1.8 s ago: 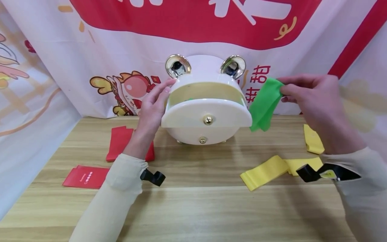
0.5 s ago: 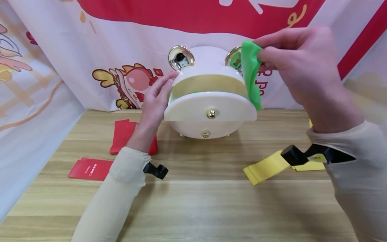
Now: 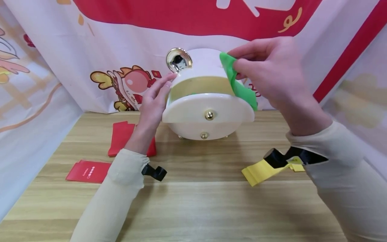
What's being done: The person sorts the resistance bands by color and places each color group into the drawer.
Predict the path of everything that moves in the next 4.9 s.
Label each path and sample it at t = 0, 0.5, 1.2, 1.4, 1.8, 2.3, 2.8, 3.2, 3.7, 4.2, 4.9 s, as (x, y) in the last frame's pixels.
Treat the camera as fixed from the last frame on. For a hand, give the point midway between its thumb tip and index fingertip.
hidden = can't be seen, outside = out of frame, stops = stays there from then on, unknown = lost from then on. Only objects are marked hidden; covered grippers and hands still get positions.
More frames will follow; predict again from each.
green resistance band: (237, 83) (205, 82) (188, 90) (187, 91) (188, 91) (194, 93) (194, 93) (194, 93) (194, 93) hidden hidden
cream semicircular drawer with gold knob: (208, 108) (208, 108) (208, 108) (208, 108) (208, 108) (208, 108) (208, 108) (208, 108) (208, 108) (208, 106) (207, 96)
right hand: (227, 55) (206, 71) (192, 83) (191, 84) (193, 86) (199, 84) (211, 79) (215, 104) (208, 120) (206, 117) (205, 105)

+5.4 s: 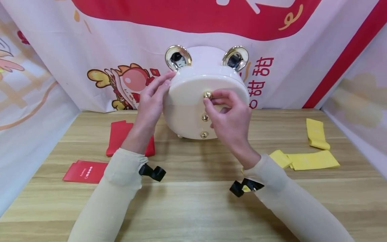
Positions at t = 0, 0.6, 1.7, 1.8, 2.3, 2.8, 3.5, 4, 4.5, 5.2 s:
cream rectangular drawer with gold knob: (204, 118) (204, 118) (204, 118) (204, 118) (205, 117) (205, 117) (205, 118) (206, 122) (207, 126) (207, 129)
right hand: (206, 98) (205, 97) (208, 104) (208, 108) (204, 118) (200, 119) (201, 120) (202, 125) (203, 131) (203, 137)

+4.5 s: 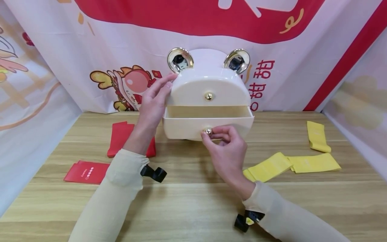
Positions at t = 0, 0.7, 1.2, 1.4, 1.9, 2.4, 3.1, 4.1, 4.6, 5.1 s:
right hand: (204, 132) (204, 138) (203, 140) (204, 140) (235, 135) (276, 134) (279, 148) (277, 157) (277, 155) (276, 152)

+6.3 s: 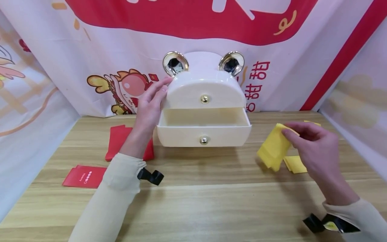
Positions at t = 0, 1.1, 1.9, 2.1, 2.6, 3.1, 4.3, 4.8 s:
yellow resistance band: (275, 147) (256, 98) (228, 99) (211, 107) (204, 113) (196, 113) (211, 124) (211, 124)
right hand: (280, 127) (264, 70) (227, 82) (218, 91) (205, 107) (191, 111) (186, 114) (223, 108)

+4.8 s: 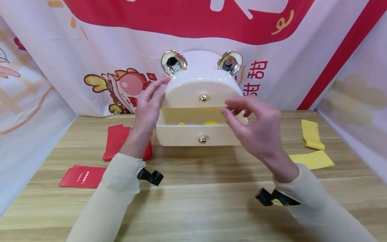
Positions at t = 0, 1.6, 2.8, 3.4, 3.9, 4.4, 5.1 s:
yellow resistance band: (311, 160) (311, 160) hidden (306, 159) (303, 153) (296, 139) (271, 123)
right hand: (221, 107) (321, 138) unknown

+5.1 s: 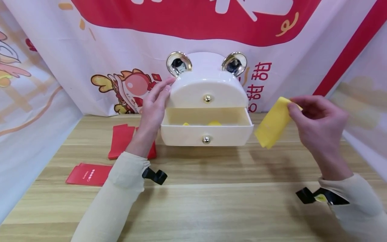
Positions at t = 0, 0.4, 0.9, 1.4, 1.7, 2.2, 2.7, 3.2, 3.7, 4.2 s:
yellow resistance band: (274, 122) (268, 114) (264, 98) (250, 88) (245, 92) (238, 103) (214, 113) (202, 114) (193, 121) (187, 124)
right hand: (289, 100) (282, 90) (280, 68) (270, 56) (259, 64) (244, 84) (217, 106) (198, 113) (187, 118) (189, 119)

